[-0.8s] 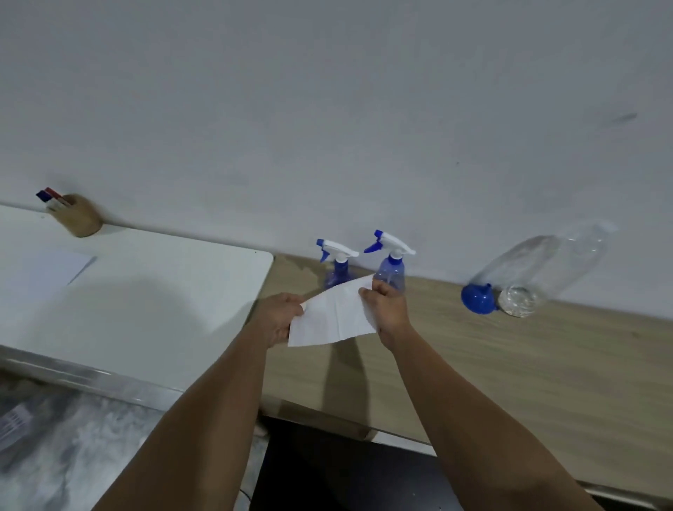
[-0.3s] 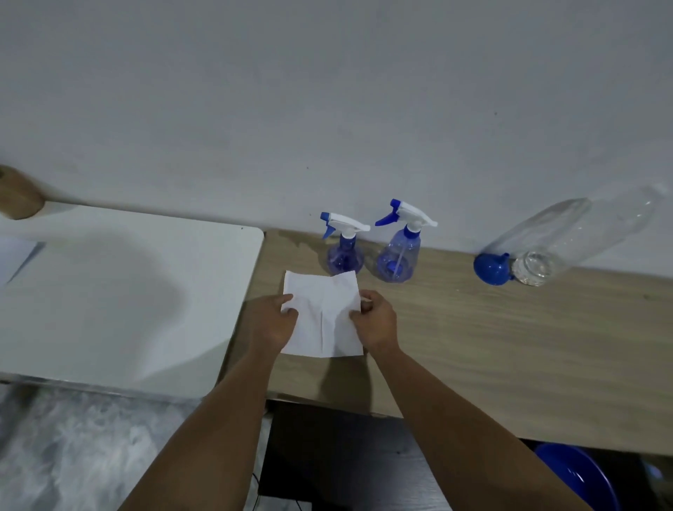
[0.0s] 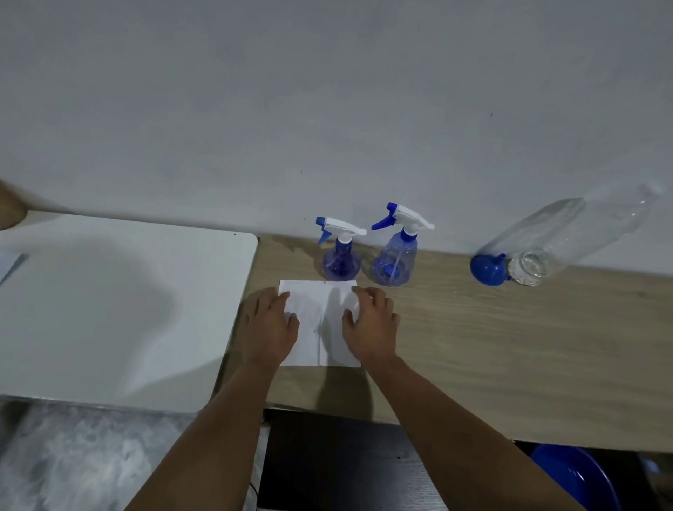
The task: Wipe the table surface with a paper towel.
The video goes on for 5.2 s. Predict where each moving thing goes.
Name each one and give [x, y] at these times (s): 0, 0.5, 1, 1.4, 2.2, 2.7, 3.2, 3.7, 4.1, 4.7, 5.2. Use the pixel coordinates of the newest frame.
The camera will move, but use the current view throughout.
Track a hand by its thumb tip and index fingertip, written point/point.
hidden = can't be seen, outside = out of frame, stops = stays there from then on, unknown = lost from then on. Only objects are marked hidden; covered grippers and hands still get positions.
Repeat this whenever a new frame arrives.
white paper towel: [320, 323] [319, 323] [331, 320] [362, 326] [490, 321] [523, 324] [600, 335] [600, 340] [600, 357] [478, 347] [299, 323]
left hand: [292, 315]/[283, 295] [308, 320]/[295, 293] [321, 315]/[308, 287] [354, 328]/[340, 299] [485, 324]/[459, 305] [521, 328]/[494, 306] [599, 337]/[570, 309] [599, 345]/[580, 317] [596, 364]/[577, 331] [470, 355]/[458, 323] [291, 335]/[279, 310]
right hand: [347, 312]/[356, 290] [329, 321]/[341, 290] [341, 318]/[352, 287] [371, 326]/[381, 295] [509, 323]/[509, 295] [543, 326]/[542, 299] [626, 341]/[620, 315] [625, 347]/[612, 323] [618, 371]/[616, 343] [487, 364]/[494, 333] [303, 341]/[316, 300]

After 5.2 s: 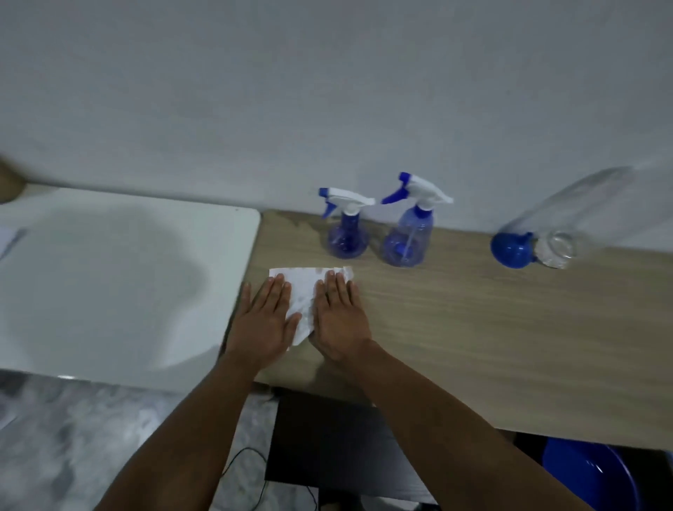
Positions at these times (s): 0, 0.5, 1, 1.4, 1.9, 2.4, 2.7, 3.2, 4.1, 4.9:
white paper towel: [304, 303] [274, 302] [294, 357] [388, 387] [597, 419] [641, 337] [631, 301] [631, 361] outside outside
left hand: [295, 316]/[284, 289] [267, 312]/[261, 286] [286, 369]/[278, 337] [378, 400]/[369, 362] [593, 433]/[571, 390] [641, 341]/[623, 309] [628, 306]/[613, 279] [623, 368]/[610, 331] outside outside
right hand: [308, 322]/[323, 279] [279, 312]/[286, 273] [305, 369]/[308, 333] [406, 402]/[406, 365] [617, 428]/[608, 396] [659, 350]/[654, 323] [658, 303]/[639, 278] [654, 369]/[648, 340] outside outside

